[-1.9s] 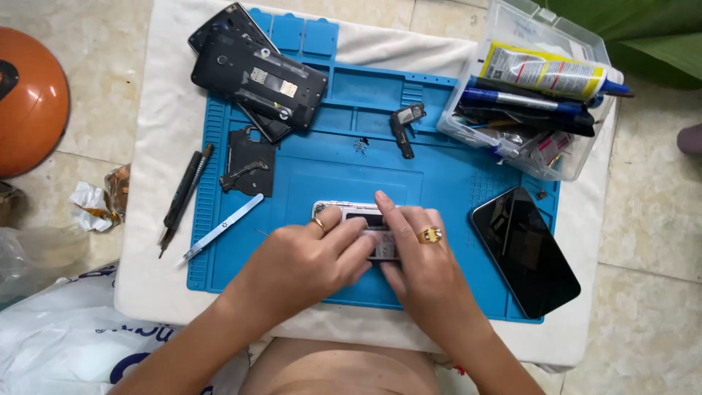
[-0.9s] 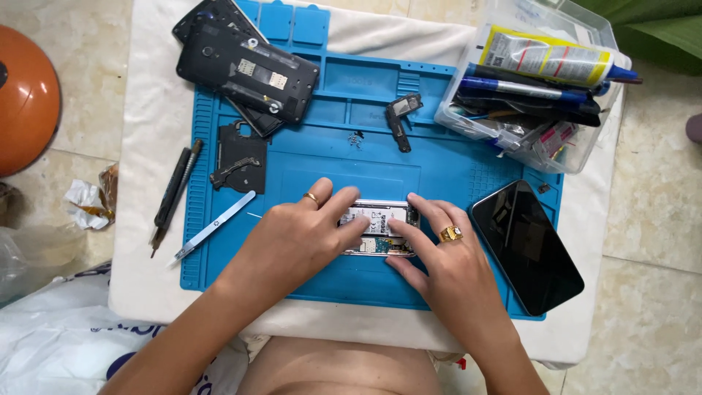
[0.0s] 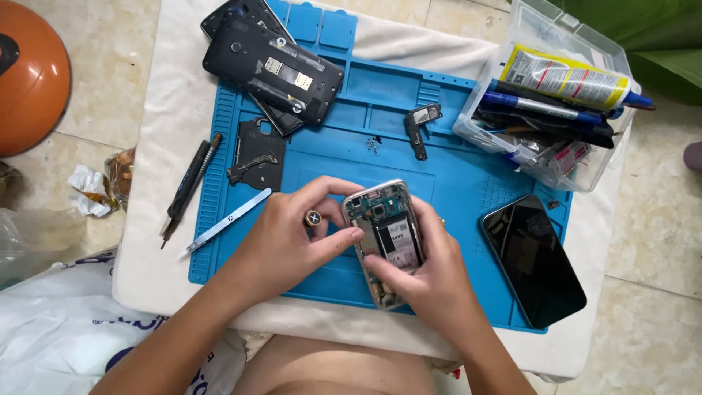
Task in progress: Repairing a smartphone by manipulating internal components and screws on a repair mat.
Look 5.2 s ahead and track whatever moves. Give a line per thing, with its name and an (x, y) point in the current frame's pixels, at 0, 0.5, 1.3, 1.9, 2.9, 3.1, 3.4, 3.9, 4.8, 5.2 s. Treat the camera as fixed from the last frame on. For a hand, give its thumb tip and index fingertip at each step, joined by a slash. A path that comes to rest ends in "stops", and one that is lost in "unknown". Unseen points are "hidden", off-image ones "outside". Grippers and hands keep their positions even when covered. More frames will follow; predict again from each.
opened smartphone with exposed battery: (386, 244) (388, 261) (389, 260) (391, 252) (375, 231) (381, 234) stops
black L-shaped speaker module: (418, 125) (418, 125) (418, 125) (418, 125) (420, 146) (449, 196) (429, 212) (416, 224) (415, 217) (423, 229)
gold precision screwdriver: (313, 219) (312, 216) (326, 229) hidden hidden (379, 187) (376, 220) hidden hidden hidden
left hand: (361, 234)/(364, 198) (362, 222)/(373, 211) (368, 230)/(372, 220) (407, 152)/(404, 119) (407, 153)/(396, 137) (425, 202)/(407, 200) (414, 220)/(426, 191) (395, 221)/(393, 215) (391, 216)/(378, 212) (391, 203)/(395, 210)
right hand: (366, 258)/(390, 201) (393, 249)/(376, 225) (391, 252)/(383, 225) (389, 240)/(385, 221) (395, 214)/(393, 186) (447, 203)/(433, 188) (427, 222)/(424, 221) (427, 220)/(418, 192) (429, 240)/(430, 227) (434, 243)/(437, 216)

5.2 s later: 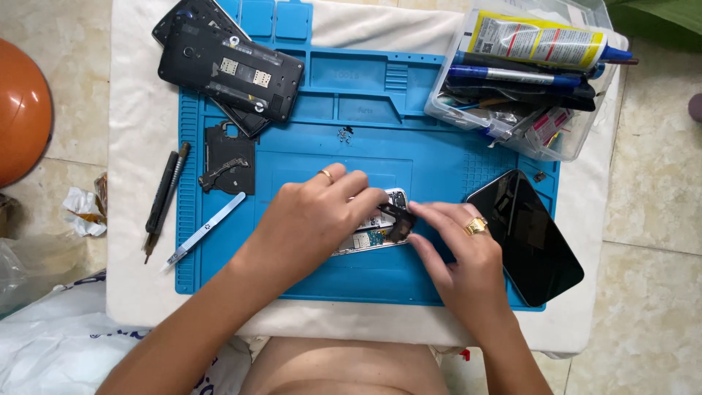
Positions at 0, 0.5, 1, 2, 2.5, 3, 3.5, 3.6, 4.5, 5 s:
opened smartphone with exposed battery: (359, 225) (354, 220) (353, 221) (352, 222) (353, 225) (350, 226) (333, 231) (330, 231) (336, 230) (336, 231)
black L-shaped speaker module: (398, 219) (418, 228) (400, 220) (400, 219) (400, 222) (396, 227) (377, 238) stops
gold precision screwdriver: hidden hidden hidden hidden hidden (209, 199) (288, 116) (290, 114) (334, 185) (345, 193)
left hand: (363, 196)/(367, 204) (405, 256)/(401, 245) (373, 230)/(388, 233) (380, 231)/(379, 238) (357, 231)/(371, 227) (202, 166)/(272, 203) (313, 122)/(302, 116) (312, 120)/(305, 111) (350, 196)/(350, 177) (359, 207)/(360, 186)
right hand: (411, 232)/(411, 205) (412, 240)/(421, 256) (410, 242)/(411, 226) (404, 237)/(414, 244) (394, 245)/(407, 236) (382, 244)/(386, 202) (355, 255)/(366, 217) (353, 255)/(364, 219) (376, 225)/(382, 212) (381, 224)/(386, 226)

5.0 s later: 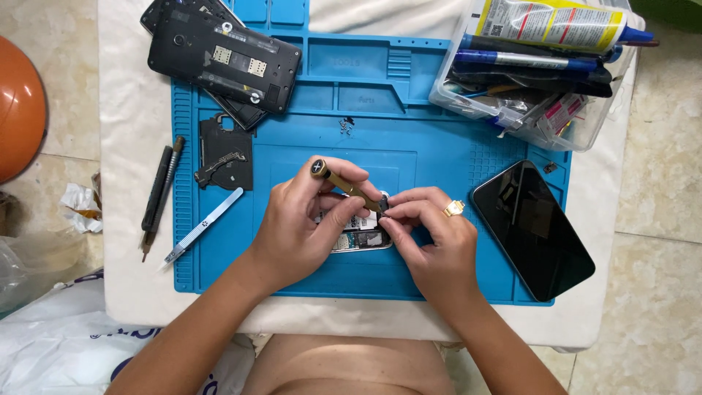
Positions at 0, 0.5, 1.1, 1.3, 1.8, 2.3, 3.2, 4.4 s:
gold precision screwdriver: (347, 185) (347, 185) (346, 185) (348, 186) (346, 186) (363, 188) hidden hidden
left hand: (362, 200)/(362, 178) (363, 202)/(362, 180) (365, 201)/(360, 180) (364, 202)/(362, 182) (364, 202)/(359, 182) (375, 206)/(359, 155) (391, 209)/(405, 181) (383, 201)/(390, 177)
right hand: (384, 217)/(389, 219) (384, 216)/(394, 223) (382, 218)/(394, 225) (382, 219)/(393, 223) (381, 217)/(394, 225) (381, 216)/(392, 188) (382, 218)/(399, 190) (383, 217)/(398, 189)

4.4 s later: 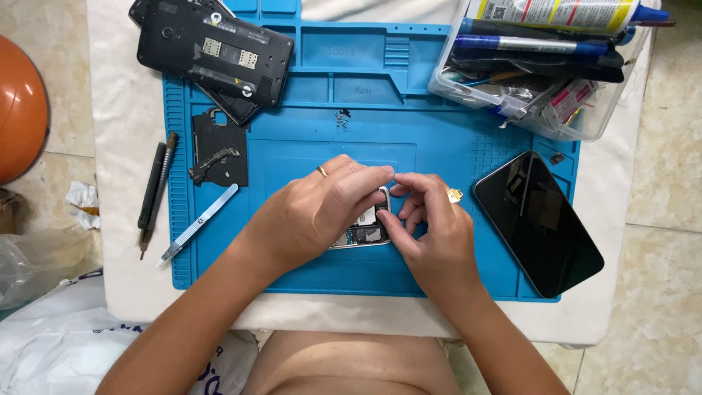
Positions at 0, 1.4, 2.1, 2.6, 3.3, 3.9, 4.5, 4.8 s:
opened smartphone with exposed battery: (338, 222) (367, 241) (360, 239) (347, 231) (328, 220) (327, 220) (334, 221) (335, 221)
gold precision screwdriver: hidden hidden hidden hidden (291, 112) (299, 125) (343, 196) (342, 200)
left hand: (379, 197)/(384, 172) (390, 194)/(402, 194) (389, 195)/(428, 171) (403, 203)/(429, 177) (288, 92)/(295, 63) (298, 106)/(309, 76) (343, 172)/(354, 148) (340, 179)/(355, 155)
right hand: (381, 213)/(396, 183) (385, 214)/(393, 216) (385, 211)/(389, 210) (384, 213)/(394, 212) (382, 213)/(378, 189) (390, 210)/(392, 195) (388, 210)/(393, 210) (387, 211)/(397, 215)

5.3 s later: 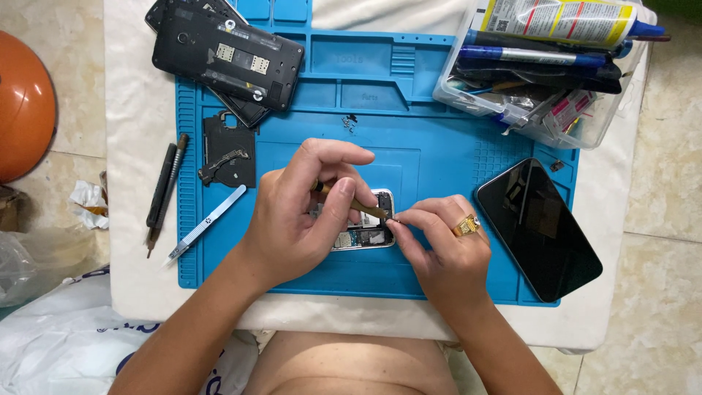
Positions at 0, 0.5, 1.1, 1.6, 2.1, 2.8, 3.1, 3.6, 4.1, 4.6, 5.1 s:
left hand: (351, 181)/(365, 159) (358, 184)/(375, 162) (356, 186)/(373, 162) (372, 197)/(389, 174) (396, 203)/(413, 188) (403, 212)/(434, 197) (407, 223)/(430, 208) (406, 224)/(436, 218) (416, 213)/(412, 231) (411, 223)/(417, 238) (411, 244)/(438, 247)
right hand: (392, 216)/(401, 220) (392, 216)/(400, 217) (390, 215)/(401, 218) (390, 215)/(402, 218) (385, 225)/(400, 198) (392, 231)/(410, 209) (384, 225)/(398, 198) (386, 231)/(395, 193) (409, 219)/(400, 203) (390, 228)/(394, 206) (397, 220)/(392, 197)

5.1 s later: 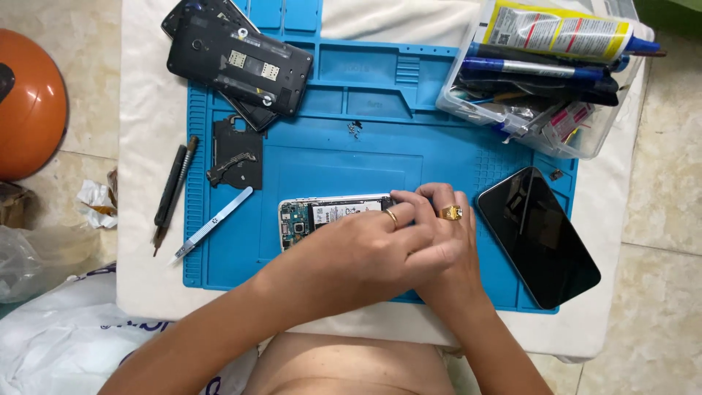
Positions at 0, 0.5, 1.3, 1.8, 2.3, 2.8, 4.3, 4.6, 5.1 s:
opened smartphone with exposed battery: (338, 222) (335, 222) (339, 224) (345, 222) (345, 222) (346, 221) (313, 224) stops
gold precision screwdriver: hidden hidden hidden (338, 166) (356, 210) (358, 210) (265, 179) stops
left hand: (412, 245)/(439, 249) (410, 244)/(451, 233) (342, 115)/(355, 87) (351, 158)/(368, 129) (366, 201)/(386, 177) (364, 202)/(385, 178) (258, 168)/(269, 143) (263, 170)/(274, 145) (264, 166)/(272, 141)
right hand: (399, 223)/(394, 200) (393, 229)/(393, 198) (382, 229)/(396, 193) (399, 217)/(409, 194) (394, 217)/(403, 217) (396, 217)/(404, 221) (362, 121)/(365, 116) (364, 102)/(375, 127) (376, 107)/(375, 115)

